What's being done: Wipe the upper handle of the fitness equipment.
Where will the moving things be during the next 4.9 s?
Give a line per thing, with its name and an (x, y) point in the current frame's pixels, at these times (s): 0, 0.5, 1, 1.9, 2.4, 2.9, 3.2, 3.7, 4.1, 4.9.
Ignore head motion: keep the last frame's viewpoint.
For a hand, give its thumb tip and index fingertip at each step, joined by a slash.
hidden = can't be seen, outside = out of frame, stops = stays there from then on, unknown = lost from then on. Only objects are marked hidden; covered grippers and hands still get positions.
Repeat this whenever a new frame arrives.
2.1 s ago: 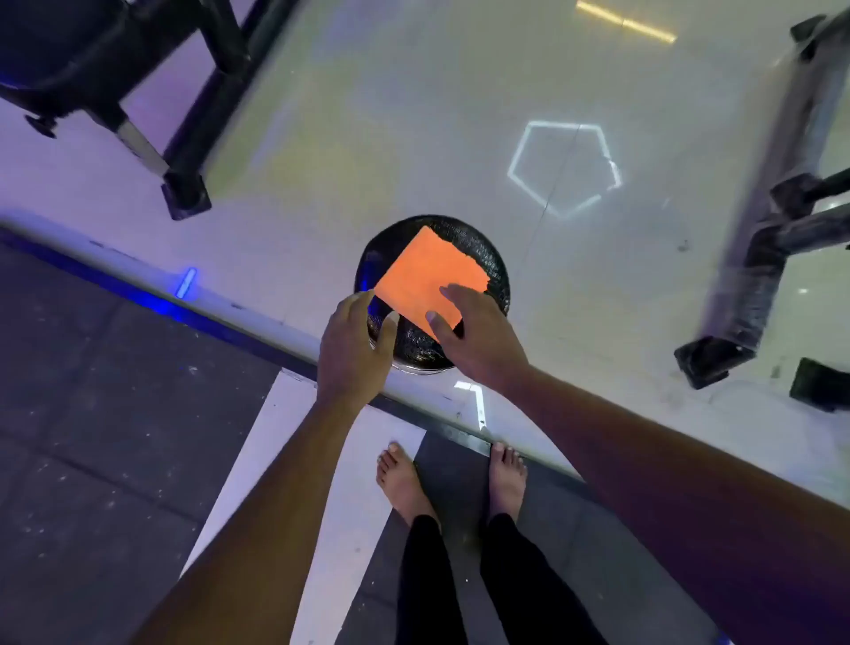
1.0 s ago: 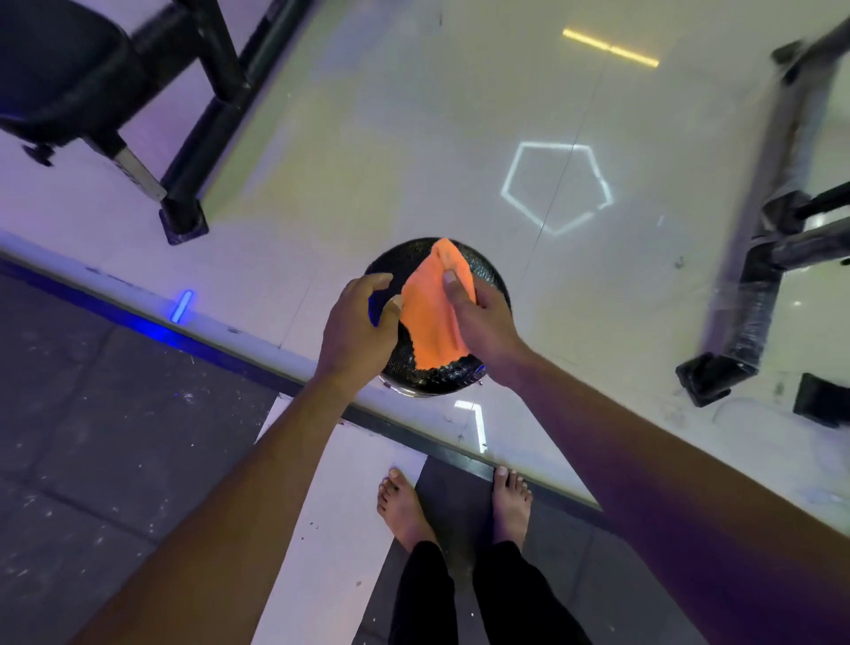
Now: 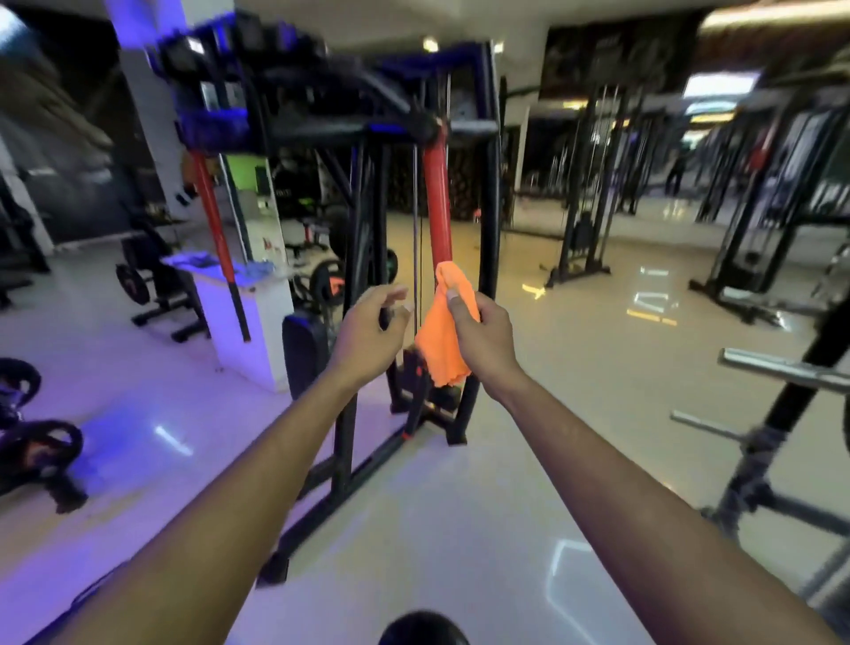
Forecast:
orange rag: (446, 326) (392, 175) (406, 133) (392, 116) (384, 108) (364, 100) (366, 98) (296, 105) (311, 103) (290, 99)
left hand: (409, 304)/(407, 289) (351, 147)/(358, 135) (360, 108)/(362, 89) (326, 95)/(329, 69) (306, 93)/(307, 65) (295, 96)/(294, 67) (275, 98)/(275, 71) (248, 103)/(247, 75) (235, 107)/(237, 79) (235, 103)/(238, 77)
right hand: (454, 288)/(444, 302) (396, 135)/(388, 157) (404, 94)/(401, 119) (363, 113)/(383, 83) (364, 95)/(384, 70) (338, 83)/(353, 61) (344, 86)/(368, 58) (276, 98)/(290, 63) (291, 101)/(293, 69) (259, 100)/(259, 73)

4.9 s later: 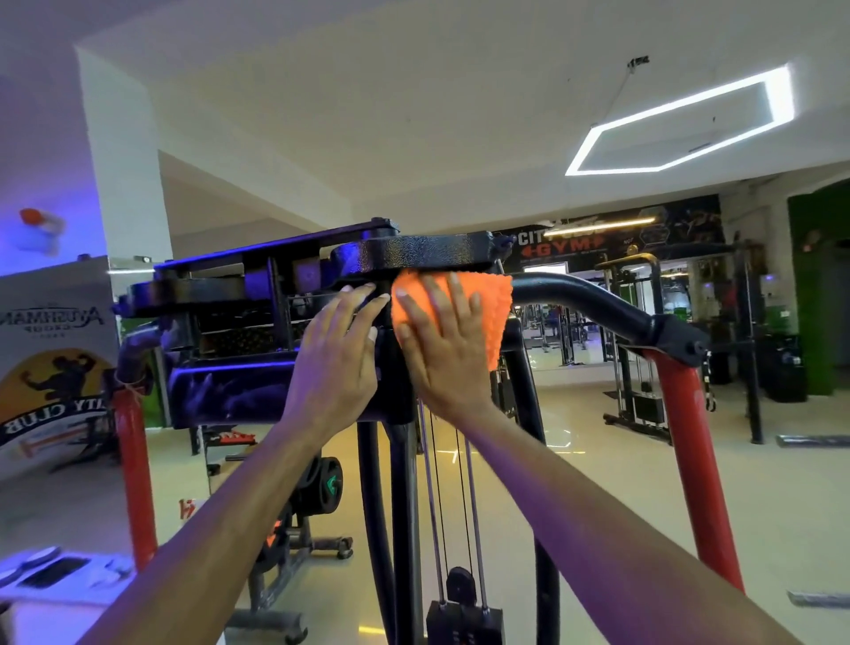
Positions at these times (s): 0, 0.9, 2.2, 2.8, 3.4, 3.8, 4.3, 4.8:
orange rag: (454, 317) (597, 305) (694, 419) (716, 498) (702, 511) (700, 554) (711, 627) outside
left hand: (366, 334)/(377, 294) (512, 317)/(517, 272) (680, 365)/(677, 361) (687, 393)/(664, 380) (699, 458)/(679, 440) (701, 477)/(683, 459) (699, 491)/(687, 473) (699, 516)/(684, 489)
right hand: (408, 324)/(408, 285) (571, 294)/(579, 263) (703, 383)/(699, 373) (706, 466)/(697, 445) (698, 490)/(707, 463) (695, 534)/(717, 505) (700, 602)/(730, 578) outside

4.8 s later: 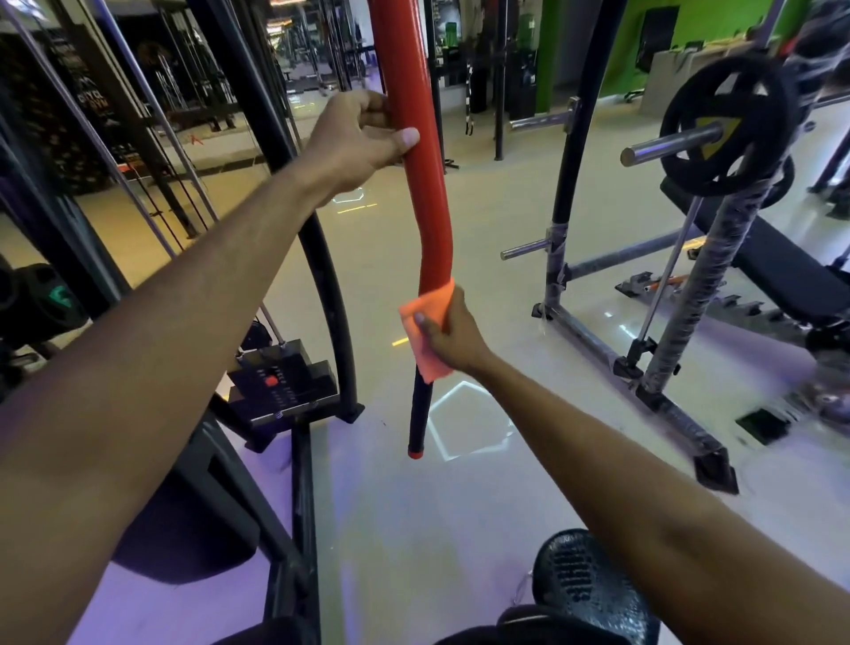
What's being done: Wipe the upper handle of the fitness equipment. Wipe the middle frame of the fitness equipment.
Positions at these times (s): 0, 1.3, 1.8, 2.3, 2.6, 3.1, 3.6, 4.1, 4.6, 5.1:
orange rag: (428, 330) (425, 349) (432, 335) (467, 312) (456, 189) outside outside outside outside hidden
left hand: (412, 138)/(399, 114) (436, 254)/(425, 240) (442, 254)/(432, 241) (423, 218)/(410, 215) (372, 77)/(362, 73) unknown
right hand: (417, 314)/(439, 291) (416, 327)/(438, 313) (423, 317)/(445, 302) (465, 291)/(466, 283) (468, 145)/(474, 147) outside unknown

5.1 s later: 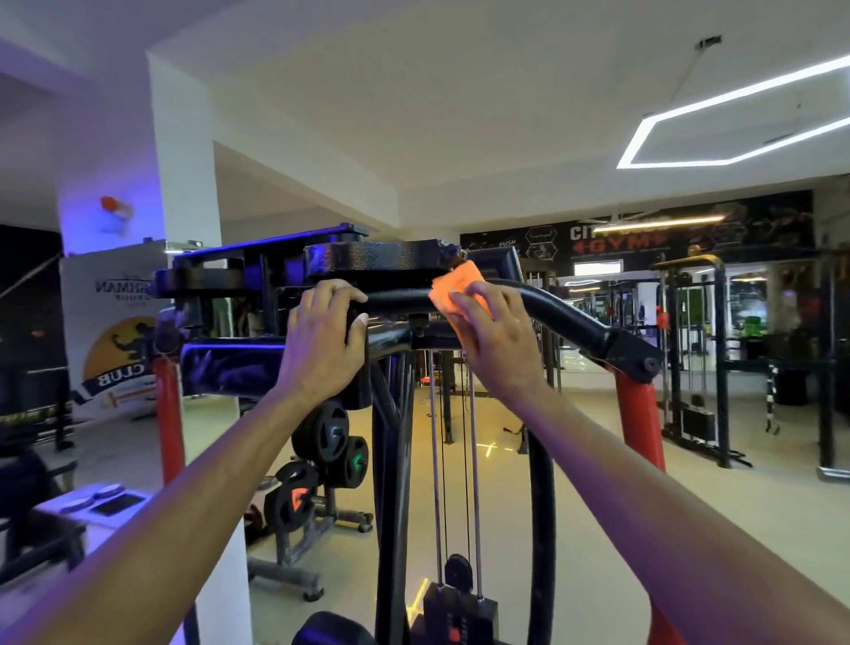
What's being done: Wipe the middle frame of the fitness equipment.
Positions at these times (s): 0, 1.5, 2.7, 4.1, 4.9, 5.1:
orange rag: (458, 291) (329, 339) (274, 366) (211, 361) (168, 356) (171, 387)
left hand: (361, 320)/(360, 301) (286, 364)/(290, 328) (227, 376)/(233, 340) (178, 382)/(173, 344) (168, 378)/(173, 342) (167, 378)/(171, 342)
right hand: (462, 316)/(461, 293) (324, 358)/(327, 315) (269, 381)/(263, 340) (210, 361)/(207, 324) (162, 350)/(166, 316) (172, 391)/(168, 356)

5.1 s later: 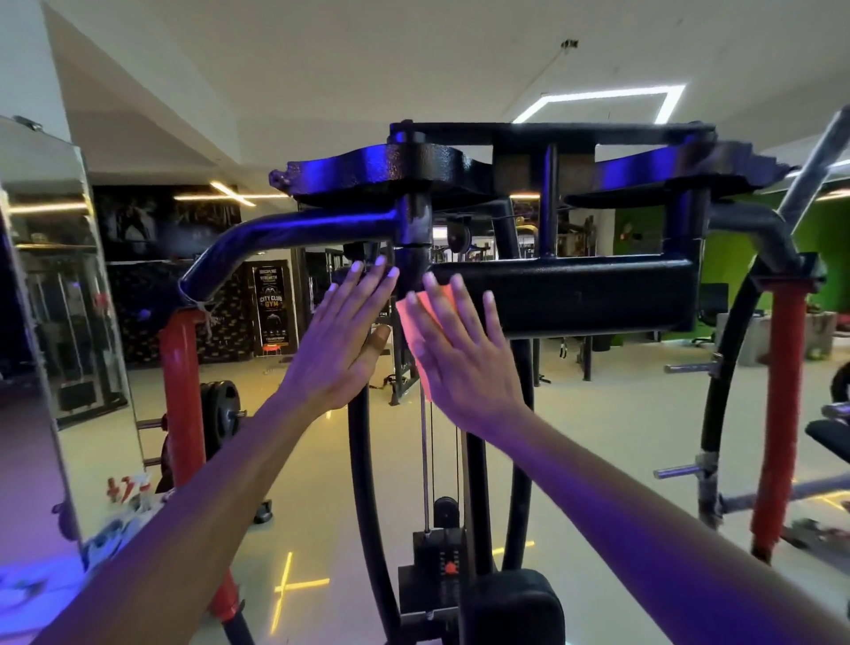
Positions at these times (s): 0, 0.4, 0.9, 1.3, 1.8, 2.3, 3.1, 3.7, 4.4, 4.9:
orange rag: (425, 335) (441, 331) (564, 294) (623, 296) (552, 311) (513, 341) (436, 296) (508, 310) (585, 302) (602, 266)
left hand: (387, 326)/(389, 270) (392, 325)/(390, 270) (463, 319)/(465, 264) (504, 312)/(511, 258) (467, 319)/(474, 266) (431, 325)/(433, 270) (394, 314)/(393, 258) (441, 323)/(446, 270) (546, 299)/(551, 250) (506, 291)/(497, 244)
right hand: (420, 342)/(417, 289) (440, 340)/(442, 287) (560, 283)/(586, 234) (613, 285)/(640, 237) (538, 307)/(553, 255) (504, 342)/(505, 291) (429, 289)/(434, 233) (503, 319)/(508, 261) (569, 312)/(578, 261) (603, 252)/(632, 206)

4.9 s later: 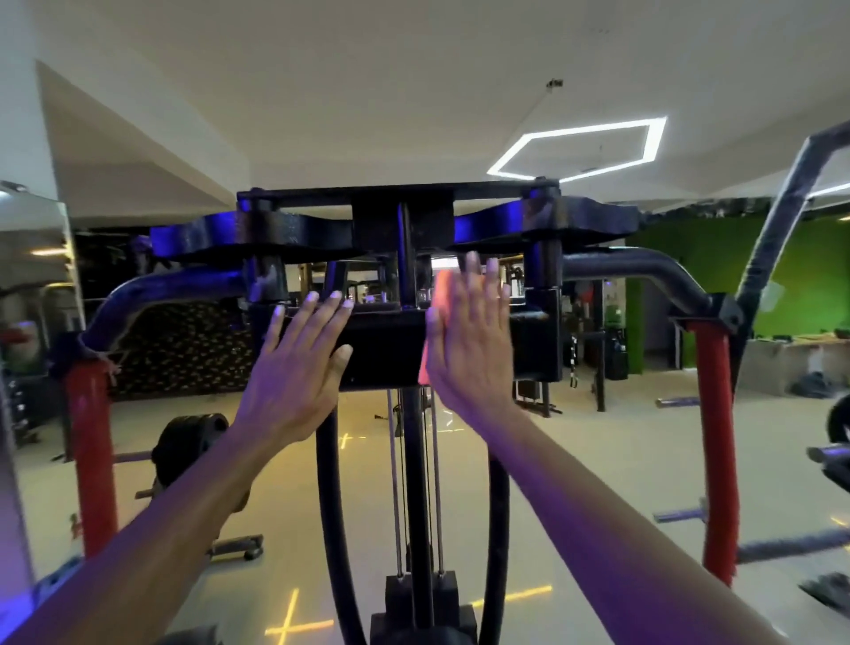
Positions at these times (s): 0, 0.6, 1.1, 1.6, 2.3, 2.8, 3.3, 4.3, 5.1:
orange rag: (441, 319) (367, 342) (308, 331) (278, 329) (264, 320) (252, 305) (255, 312) (274, 247) (215, 215)
left hand: (343, 345)/(341, 299) (279, 367)/(285, 315) (249, 359)/(240, 297) (236, 347)/(232, 289) (215, 324)/(217, 271) (216, 327)/(216, 273) (217, 321)/(221, 271) (223, 258)/(218, 205) (178, 261)/(177, 214)
right hand: (439, 306)/(467, 260) (358, 342)/(370, 291) (299, 324)/(323, 276) (278, 308)/(294, 272) (253, 321)/(275, 286) (245, 305)/(270, 261) (248, 312)/(278, 269) (273, 241)/(294, 194) (198, 233)/(203, 192)

